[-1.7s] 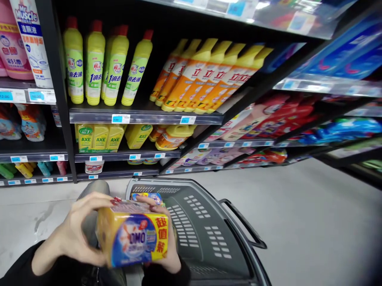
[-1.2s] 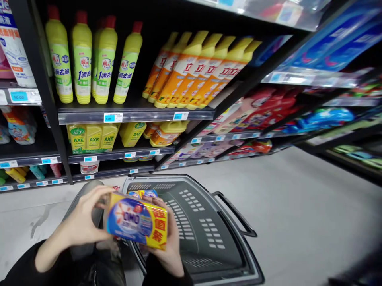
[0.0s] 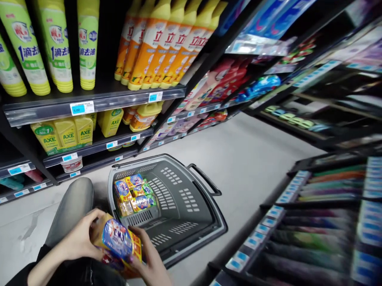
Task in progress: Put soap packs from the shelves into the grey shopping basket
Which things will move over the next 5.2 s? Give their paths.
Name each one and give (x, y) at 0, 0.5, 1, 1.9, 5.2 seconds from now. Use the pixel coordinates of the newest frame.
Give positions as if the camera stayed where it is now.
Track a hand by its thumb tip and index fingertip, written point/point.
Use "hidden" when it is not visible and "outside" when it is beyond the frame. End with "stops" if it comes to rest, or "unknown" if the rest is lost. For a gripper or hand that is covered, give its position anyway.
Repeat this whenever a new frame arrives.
yellow and blue OMO soap pack: (118, 243) (140, 219) (130, 208) (131, 209) hidden
left hand: (109, 261)/(111, 223) (117, 238)/(119, 215) (88, 216)/(90, 212) (88, 222)/(92, 213) unknown
right hand: (128, 255)/(125, 229) (151, 226)/(137, 208) (140, 211)/(132, 199) (140, 216)/(134, 196) unknown

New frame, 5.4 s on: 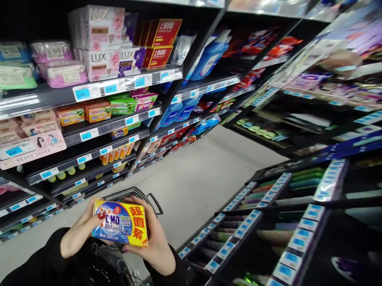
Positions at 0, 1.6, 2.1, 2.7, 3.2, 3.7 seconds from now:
yellow and blue OMO soap pack: (120, 223) (118, 239) (121, 227) (114, 220) (108, 223) (114, 242)
left hand: (105, 212)/(105, 199) (116, 269)/(115, 217) (107, 245)/(114, 208) (105, 217)/(108, 204) (90, 233)/(100, 193) (99, 261)/(104, 216)
right hand: (124, 248)/(129, 198) (128, 235)/(115, 217) unknown

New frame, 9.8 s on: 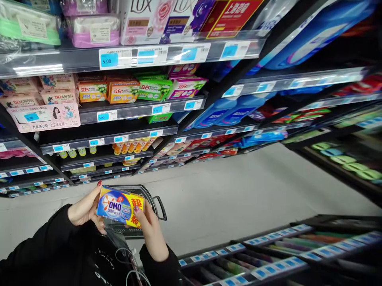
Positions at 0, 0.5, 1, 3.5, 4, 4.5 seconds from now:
yellow and blue OMO soap pack: (121, 207) (123, 225) (127, 224) hidden hidden hidden
left hand: (103, 180)/(118, 201) (102, 230)/(114, 182) (107, 234)/(116, 193) unknown
right hand: (134, 205)/(130, 200) (133, 237)/(143, 221) (135, 236)/(148, 219) (155, 145)/(155, 144) unknown

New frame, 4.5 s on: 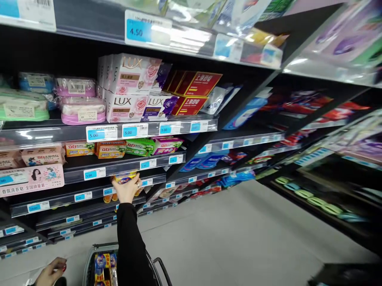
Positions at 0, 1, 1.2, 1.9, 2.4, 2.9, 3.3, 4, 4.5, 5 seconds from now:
yellow and blue OMO soap pack: (124, 178) (99, 244) (81, 266) outside outside outside outside outside outside outside
left hand: (71, 262)/(68, 263) (95, 265)/(95, 221) (64, 281)/(75, 238) (41, 276)/(54, 255) outside outside/(39, 267) outside/(42, 274) outside/(48, 255) outside/(43, 285) outside
right hand: (115, 179)/(139, 173) (96, 247)/(119, 217) outside/(107, 237) (69, 283)/(74, 265) outside outside outside/(81, 255) outside/(80, 284) outside/(88, 268) outside

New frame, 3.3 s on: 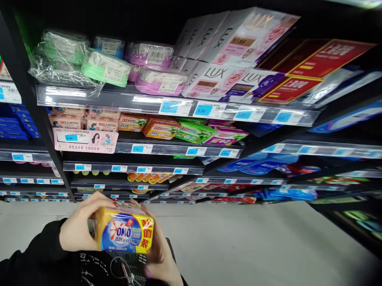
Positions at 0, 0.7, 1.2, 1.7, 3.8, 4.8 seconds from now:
yellow and blue OMO soap pack: (124, 230) (133, 240) (137, 239) (125, 248) (117, 233) (117, 239)
left hand: (115, 250)/(117, 209) (114, 262)/(120, 198) (114, 251)/(126, 214) (108, 259)/(118, 222) unknown
right hand: (146, 269)/(138, 207) (144, 267)/(152, 222) (154, 273)/(148, 216) (175, 282)/(137, 225) (111, 233)/(116, 235) (175, 181)/(173, 179)

